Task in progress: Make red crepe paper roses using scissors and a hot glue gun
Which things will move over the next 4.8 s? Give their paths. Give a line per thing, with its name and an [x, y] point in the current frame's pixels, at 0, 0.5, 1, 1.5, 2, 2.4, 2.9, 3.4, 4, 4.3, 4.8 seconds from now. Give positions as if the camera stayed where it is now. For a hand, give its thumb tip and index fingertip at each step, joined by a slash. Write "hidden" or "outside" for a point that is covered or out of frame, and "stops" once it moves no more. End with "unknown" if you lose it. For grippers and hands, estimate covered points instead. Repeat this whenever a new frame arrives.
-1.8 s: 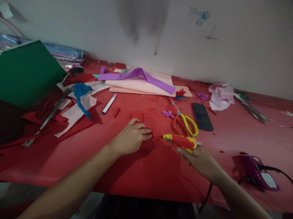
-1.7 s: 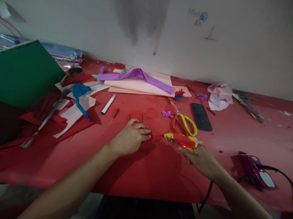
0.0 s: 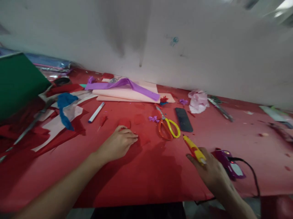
yellow hot glue gun: [196, 152] [199, 152] [202, 154] stops
red crepe paper rosebud on a thin stem: [103, 122] [103, 122] [103, 122] [103, 125] [147, 112] [149, 120] [150, 118] [145, 114] [148, 117] [149, 118] [150, 120]
red crepe paper petal: [145, 139] [145, 139] [145, 139] [148, 134] [164, 121] [161, 123] [158, 122] stops
left hand: [132, 141]/[139, 141] [117, 129]/[122, 125] [96, 129]/[99, 126] [96, 128]/[100, 127] [150, 118]/[145, 117] [150, 125]/[147, 124] [149, 123]/[146, 122] [149, 121]/[145, 120] [148, 121]/[145, 121] [150, 123]/[147, 123] [151, 124]/[147, 122]
right hand: [189, 155]/[193, 156] [201, 154]/[203, 145] [142, 136]/[142, 133] [146, 129]/[146, 129] [162, 118]/[163, 118] [162, 119]/[162, 119] [160, 118]/[159, 119] [161, 119]/[159, 119] stops

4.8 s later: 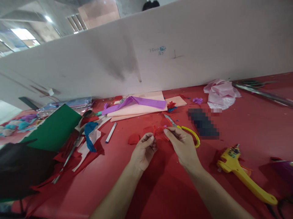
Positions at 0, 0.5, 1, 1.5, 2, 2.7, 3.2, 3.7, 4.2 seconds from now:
red crepe paper rosebud on a thin stem: [155, 133] [155, 133] [156, 133] [156, 133] [157, 132] [156, 136] [155, 140] [154, 141] [153, 143]
left hand: [154, 138]/[152, 136] [154, 138]/[153, 135] [155, 139]/[153, 135] [155, 138]/[153, 135] [155, 138]/[153, 136] [155, 139]/[152, 137] [155, 142]/[153, 140] [155, 145]/[153, 136] [156, 147]/[154, 141]
right hand: [165, 131]/[164, 130] [164, 131]/[162, 130] [164, 132]/[161, 132] [163, 133]/[160, 132] [163, 133]/[160, 132] [163, 134]/[161, 133] [164, 136]/[162, 135] stops

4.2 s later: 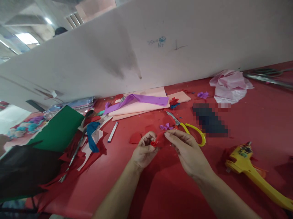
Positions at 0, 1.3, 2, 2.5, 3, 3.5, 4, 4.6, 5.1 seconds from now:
red crepe paper rosebud on a thin stem: [154, 144] [156, 143] [157, 134] [158, 132] [159, 132] [158, 131] [158, 131] [159, 134] [160, 135]
left hand: [157, 147]/[155, 140] [157, 147]/[155, 142] [157, 138]/[156, 136] [157, 137]/[156, 134] [158, 138]/[156, 134] [151, 134]/[153, 135] [157, 137]/[156, 133] [158, 139]/[155, 138] [161, 141]/[159, 141]
right hand: [166, 134]/[164, 135] [164, 137]/[158, 136] [165, 133]/[163, 132] [167, 132]/[166, 132] [167, 131]/[168, 131] [165, 132]/[165, 132] stops

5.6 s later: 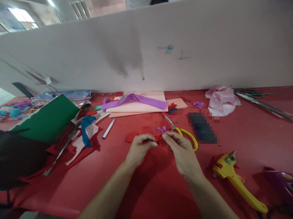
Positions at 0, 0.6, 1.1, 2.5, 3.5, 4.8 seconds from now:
red crepe paper rosebud on a thin stem: [157, 138] [160, 142] [159, 140] [159, 143] [160, 143] [162, 147]
red crepe paper petal: [160, 139] [161, 142] [160, 140] [160, 144] [161, 144] [163, 147]
left hand: [158, 145]/[156, 141] [160, 146]/[159, 145] [159, 144]/[158, 143] [160, 149]/[159, 149] [160, 151]/[157, 149] [160, 156]/[158, 153]
right hand: [163, 135]/[162, 135] [161, 137]/[160, 142] [163, 135]/[161, 134] [162, 137]/[159, 134] [162, 139]/[161, 132] [169, 130]/[162, 132]

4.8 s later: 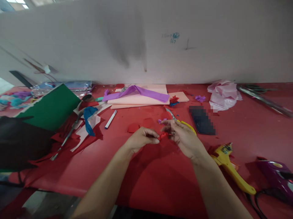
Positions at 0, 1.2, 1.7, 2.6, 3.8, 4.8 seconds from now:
red crepe paper rosebud on a thin stem: [163, 136] [159, 127] [159, 126] [159, 125] [160, 128] [161, 136]
red crepe paper petal: [164, 136] [160, 127] [160, 127] [161, 127] [161, 129] [162, 137]
left hand: [161, 144]/[160, 141] [160, 133]/[157, 132] [158, 131]/[160, 129] [156, 131]/[159, 131] [161, 136]/[158, 134] [161, 143]/[160, 142]
right hand: [170, 120]/[164, 123] [164, 129]/[165, 120] [162, 127]/[165, 119] [164, 126]/[168, 119] [164, 128]/[166, 120] [163, 130]/[162, 123]

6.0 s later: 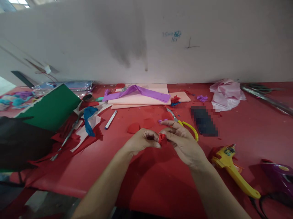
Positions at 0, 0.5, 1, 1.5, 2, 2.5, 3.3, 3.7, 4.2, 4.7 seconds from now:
red crepe paper rosebud on a thin stem: [162, 137] [160, 133] [160, 133] [159, 133] [159, 133] [160, 132] [155, 127] [153, 127] stops
red crepe paper petal: [163, 138] [161, 134] [161, 134] [160, 134] [160, 135] [161, 134] [156, 129] [154, 128] stops
left hand: [162, 148]/[159, 145] [160, 142]/[156, 140] [160, 142]/[157, 141] [159, 142]/[156, 140] [161, 142]/[158, 138] [162, 142]/[158, 139] [159, 135]/[154, 134] [158, 134]/[153, 133] [157, 134]/[154, 131] [157, 132]/[153, 132]
right hand: [164, 131]/[163, 124] [165, 131]/[164, 122] [164, 129]/[165, 122] [162, 131]/[163, 123] [162, 129]/[164, 122] [164, 129]/[164, 123] [156, 134]/[155, 129] [159, 132]/[157, 130] [159, 131]/[158, 129] [158, 133]/[157, 131]

